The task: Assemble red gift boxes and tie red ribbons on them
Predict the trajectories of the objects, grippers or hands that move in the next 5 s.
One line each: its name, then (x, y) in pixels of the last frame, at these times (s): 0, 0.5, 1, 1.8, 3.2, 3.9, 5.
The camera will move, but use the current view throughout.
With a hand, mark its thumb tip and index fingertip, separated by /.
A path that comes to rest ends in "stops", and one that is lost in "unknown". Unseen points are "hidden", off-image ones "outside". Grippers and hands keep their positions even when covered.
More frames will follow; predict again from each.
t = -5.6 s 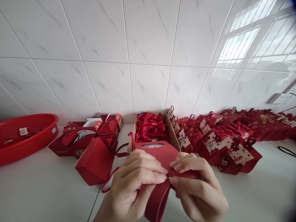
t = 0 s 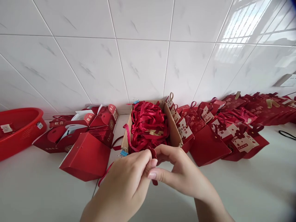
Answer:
dark red handle strap: (154, 165) (198, 130) (215, 131) (215, 128) (216, 130) hidden hidden
gold handle strap: (156, 133) (156, 133) (156, 133) (159, 126) (160, 124) (144, 137) (149, 183)
left hand: (152, 163)/(144, 179) (156, 133)/(154, 142) (145, 131)/(147, 130) (151, 127)/(153, 128) (152, 118)/(153, 122) (129, 141)/(135, 143) (149, 168)/(156, 163)
right hand: (146, 177)/(152, 170) (204, 122)/(206, 129) (225, 124)/(223, 130) (226, 121)/(228, 130) (227, 120)/(226, 131) (175, 133)/(173, 127) (161, 175)/(166, 170)

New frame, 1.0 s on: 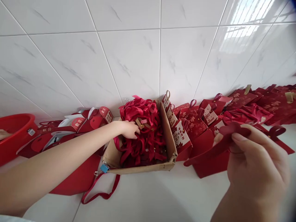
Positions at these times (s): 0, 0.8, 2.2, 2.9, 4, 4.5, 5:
gold handle strap: (141, 124) (151, 131) (150, 129) (114, 158) outside hidden hidden
left hand: (136, 137)/(140, 136) (143, 132)/(147, 132) (142, 123)/(144, 126) (92, 165)/(99, 169) (106, 217)/outside outside outside
right hand: (231, 135)/(229, 145) (233, 133)/(237, 147) (235, 132)/(234, 149) (157, 153)/(155, 144) outside unknown

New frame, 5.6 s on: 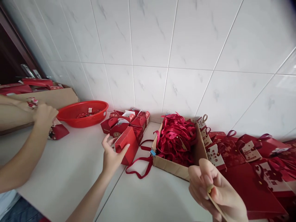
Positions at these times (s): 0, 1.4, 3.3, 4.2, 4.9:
plain red gift box: (127, 145) (182, 168) (179, 177) (195, 167) (196, 166)
gold handle strap: (217, 207) (186, 165) (151, 198) (175, 189) (175, 189)
left hand: (127, 144)/(110, 134) (180, 148)/(181, 152) unknown
right hand: (215, 193)/(213, 187) (189, 159)/(191, 161) (183, 201)/(195, 198) (193, 189)/(205, 187) (194, 186)/(207, 187)

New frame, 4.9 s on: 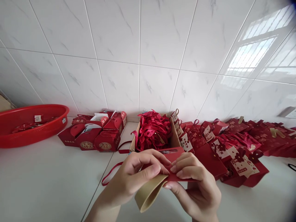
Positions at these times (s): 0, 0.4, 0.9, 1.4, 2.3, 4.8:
plain red gift box: (169, 162) (169, 161) (173, 165) (171, 164) (167, 162) (276, 161)
gold handle strap: (150, 192) (153, 191) (153, 181) (154, 185) (153, 175) (270, 143)
left hand: (162, 167)/(170, 178) (160, 172)/(165, 179) (164, 181)/(172, 181) (164, 182)/(172, 184) (159, 174)/(157, 158) unknown
right hand: (168, 182)/(177, 180) (171, 180)/(181, 179) (169, 180)/(183, 185) (170, 182)/(183, 185) (171, 174)/(181, 181) (264, 182)/(273, 183)

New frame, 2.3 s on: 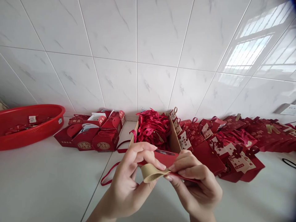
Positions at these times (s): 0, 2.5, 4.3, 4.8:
plain red gift box: (166, 160) (271, 157) stops
gold handle strap: (153, 173) (266, 139) stops
red gift box with cord handles: (105, 141) hidden (108, 140) outside
right hand: (170, 173)/(181, 180) (260, 177)/(268, 177) unknown

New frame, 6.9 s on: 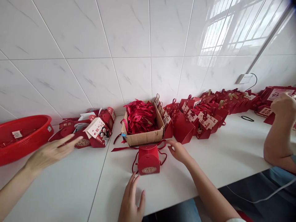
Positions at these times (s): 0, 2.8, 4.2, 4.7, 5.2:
long red satin ribbon: (123, 149) (171, 201) (206, 158) (196, 183) outside
right hand: (169, 148)/(164, 145) (188, 189)/(182, 190) (194, 161)/(191, 158) unknown

